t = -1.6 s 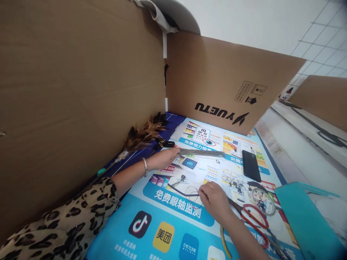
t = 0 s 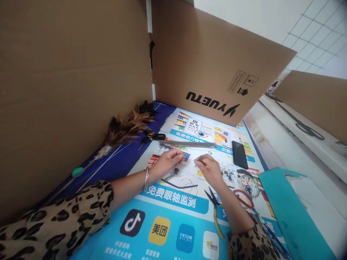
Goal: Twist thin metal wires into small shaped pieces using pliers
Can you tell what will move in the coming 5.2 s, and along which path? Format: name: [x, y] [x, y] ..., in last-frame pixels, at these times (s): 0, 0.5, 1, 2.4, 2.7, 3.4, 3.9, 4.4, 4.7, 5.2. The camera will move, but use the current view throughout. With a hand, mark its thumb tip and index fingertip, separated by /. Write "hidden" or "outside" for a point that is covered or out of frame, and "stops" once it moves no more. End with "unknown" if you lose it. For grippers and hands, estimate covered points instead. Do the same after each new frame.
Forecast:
left hand: [183, 155]/[184, 158] [187, 160]/[190, 157] [204, 162]/[202, 163] [201, 163]/[203, 152] [201, 163]/[197, 168] [202, 164]/[198, 170] [201, 165]/[203, 168] stops
right hand: [198, 162]/[197, 165] [196, 163]/[197, 169] [199, 164]/[197, 166] [196, 165]/[194, 167] [195, 165]/[194, 169] [203, 163]/[200, 156] [200, 159]/[197, 161] [202, 157]/[198, 156] [204, 155]/[200, 154] [207, 153]/[202, 152]

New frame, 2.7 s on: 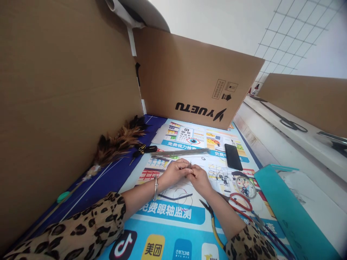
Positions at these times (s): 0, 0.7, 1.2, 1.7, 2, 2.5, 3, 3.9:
left hand: [192, 170]/[189, 176] [193, 171]/[190, 177] [193, 171]/[195, 175] [193, 173]/[196, 173] [193, 173]/[195, 174] [193, 173]/[195, 174] [193, 173]/[195, 176] [190, 167]/[193, 169]
right hand: [188, 173]/[188, 177] [193, 170]/[190, 163] [190, 166]/[187, 168] [191, 163]/[187, 163] [193, 161]/[189, 161] [195, 159]/[190, 158] [197, 157]/[194, 156] [212, 151]/[210, 150]

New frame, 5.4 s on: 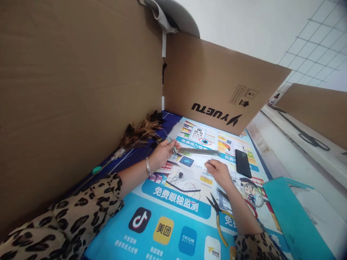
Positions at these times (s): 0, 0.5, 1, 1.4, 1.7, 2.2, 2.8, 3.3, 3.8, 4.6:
bunch of short thin metal wires: [172, 145] [162, 133] [160, 128] [162, 130] [172, 139] [214, 170] [190, 127] [179, 117] [202, 153] [205, 168]
left hand: [175, 143]/[176, 142] [164, 129]/[166, 128] [163, 125]/[164, 125] [164, 126]/[165, 125] [176, 138]/[177, 138] [217, 174]/[216, 178] [196, 132]/[198, 132] [184, 118]/[186, 116] [206, 157]/[210, 150] [210, 173]/[209, 155]
right hand: [209, 165]/[207, 169] [179, 161]/[181, 164] [169, 158]/[170, 159] [167, 157]/[169, 158] [190, 163]/[189, 163] [221, 165]/[217, 161] [219, 154]/[216, 154] [178, 153]/[178, 159] [215, 165]/[211, 162] [208, 167]/[205, 169]

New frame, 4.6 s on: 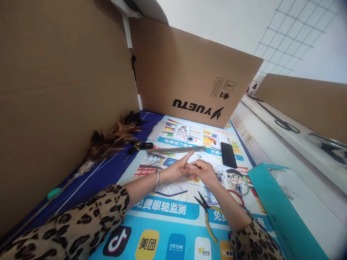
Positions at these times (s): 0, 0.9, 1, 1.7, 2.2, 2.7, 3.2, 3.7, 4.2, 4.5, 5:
bunch of short thin metal wires: [189, 167] [196, 170] [196, 170] [190, 167] [196, 166] [194, 171] [193, 170] [190, 165] [192, 168] [196, 165] [197, 165]
left hand: [195, 172]/[193, 152] [188, 159]/[189, 155] [187, 159]/[189, 156] [190, 165]/[193, 165] [192, 173]/[193, 177] [194, 176]/[195, 180] [191, 174]/[195, 169] [188, 162]/[190, 161] [190, 172]/[190, 170] [186, 170]/[185, 172] [184, 162]/[184, 164]
right hand: [191, 166]/[189, 168] [196, 166]/[195, 168] [197, 166]/[195, 168] [193, 168]/[191, 168] [193, 166]/[192, 166] [194, 168]/[194, 173] [195, 168]/[193, 168] [195, 165]/[193, 166] [196, 163]/[194, 164] [200, 161]/[199, 161] [202, 162]/[200, 162]

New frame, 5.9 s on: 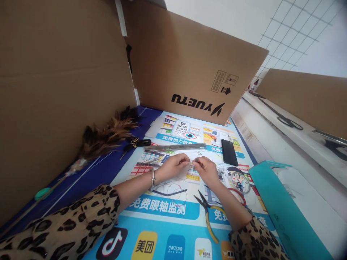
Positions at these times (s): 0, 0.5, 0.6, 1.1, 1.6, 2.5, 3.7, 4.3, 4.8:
left hand: [188, 163]/[189, 164] [190, 168]/[190, 170] [189, 168]/[188, 171] [190, 169]/[187, 170] [189, 168]/[188, 170] [191, 168]/[187, 172] [192, 168]/[189, 171] [192, 167]/[191, 167] [192, 164]/[192, 161]
right hand: [196, 163]/[194, 165] [193, 164]/[190, 164] [192, 164]/[190, 164] [192, 163]/[191, 165] [192, 165]/[189, 162] [192, 164]/[189, 165] [208, 154]/[205, 156] [175, 140]/[176, 142] [160, 146]/[162, 148]

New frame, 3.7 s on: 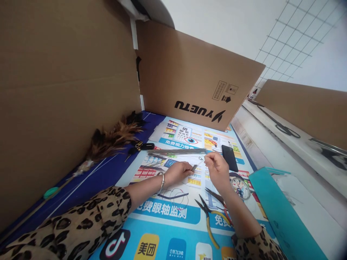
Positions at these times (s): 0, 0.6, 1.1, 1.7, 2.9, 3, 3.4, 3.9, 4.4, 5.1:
left hand: [193, 172]/[190, 175] [193, 171]/[192, 171] [193, 168]/[193, 166] [193, 172]/[190, 174] [193, 172]/[192, 175] [193, 172]/[192, 175] [193, 172]/[191, 175] [193, 173]/[192, 175] [193, 166]/[196, 163] [192, 164]/[196, 163]
right hand: [209, 158]/[207, 160] [179, 145]/[180, 146] [163, 149]/[165, 151] [207, 162]/[203, 159] [201, 169]/[197, 160] [198, 170]/[194, 162] [197, 167]/[192, 163] [196, 167]/[192, 166] [202, 163]/[198, 162] [204, 161]/[201, 161]

